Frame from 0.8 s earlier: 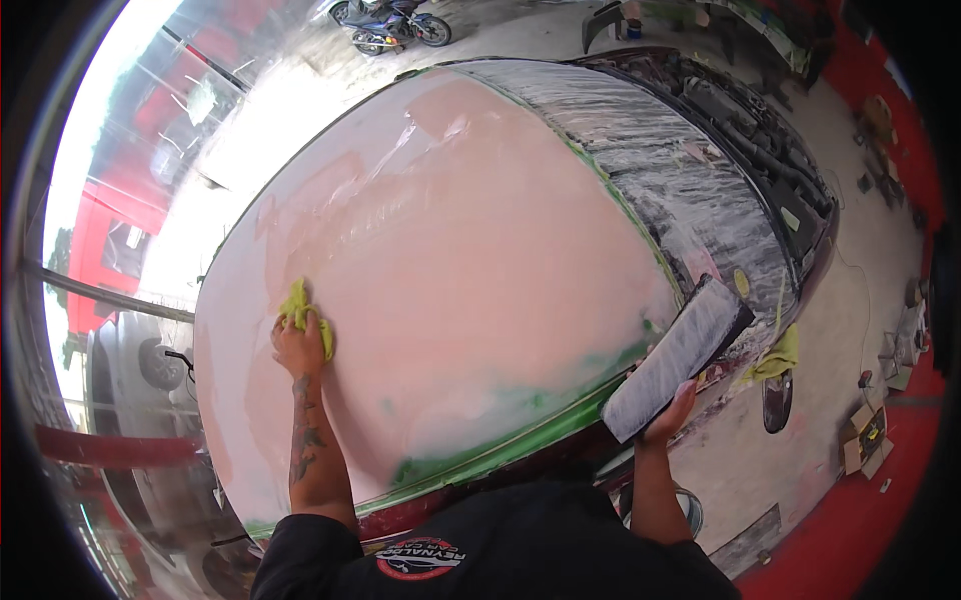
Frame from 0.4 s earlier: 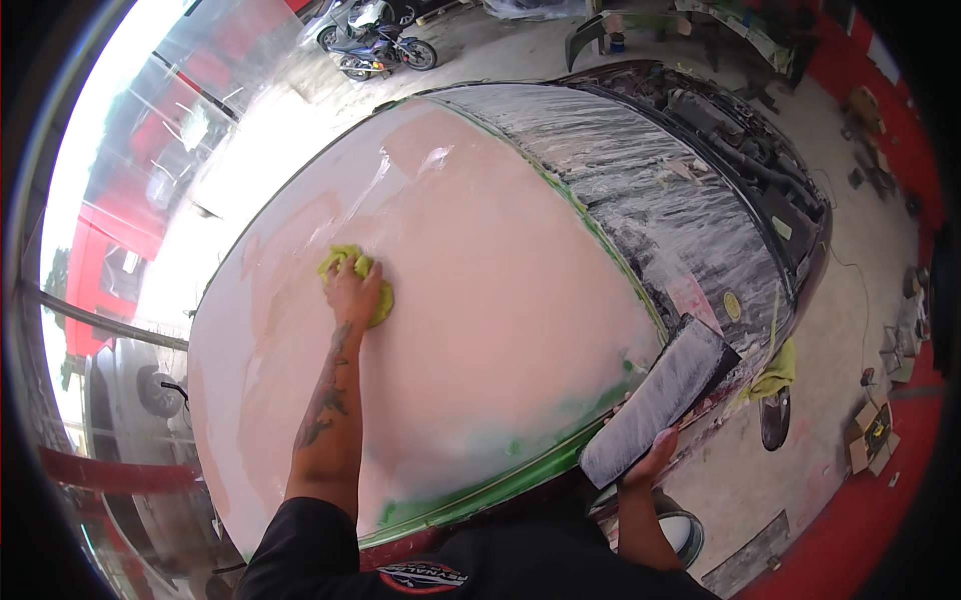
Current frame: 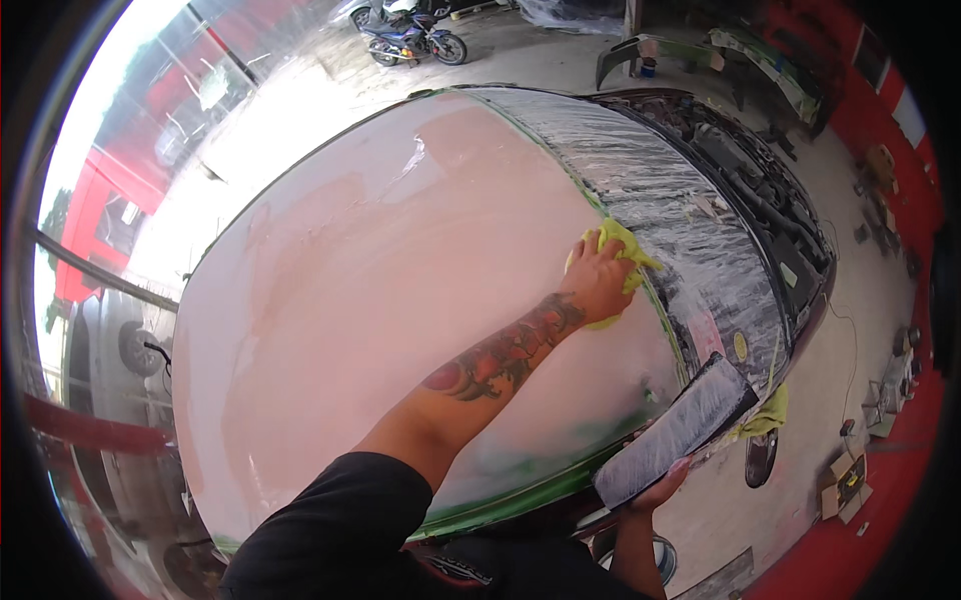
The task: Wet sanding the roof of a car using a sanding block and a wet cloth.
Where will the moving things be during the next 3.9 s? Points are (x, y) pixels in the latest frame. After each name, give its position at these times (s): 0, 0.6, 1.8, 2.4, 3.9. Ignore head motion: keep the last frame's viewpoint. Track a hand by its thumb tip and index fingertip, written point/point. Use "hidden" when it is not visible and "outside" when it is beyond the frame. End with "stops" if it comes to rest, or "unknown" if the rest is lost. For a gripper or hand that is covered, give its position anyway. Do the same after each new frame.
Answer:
yellow-green wet cloth: (614, 265) (278, 350) (258, 407) (258, 407) (319, 475)
long gray sanding block: (677, 430) (679, 423) (680, 432) (683, 423) (668, 395)
left hand: (628, 293)/(629, 265) (284, 358)/(276, 346) (541, 299)/(533, 242) (443, 393)/(421, 332) (340, 490)/(308, 472)
right hand: (685, 460)/(678, 426) (695, 446)/(678, 411) (696, 457)/(677, 418) (701, 445)/(682, 410) (685, 414)/(671, 387)

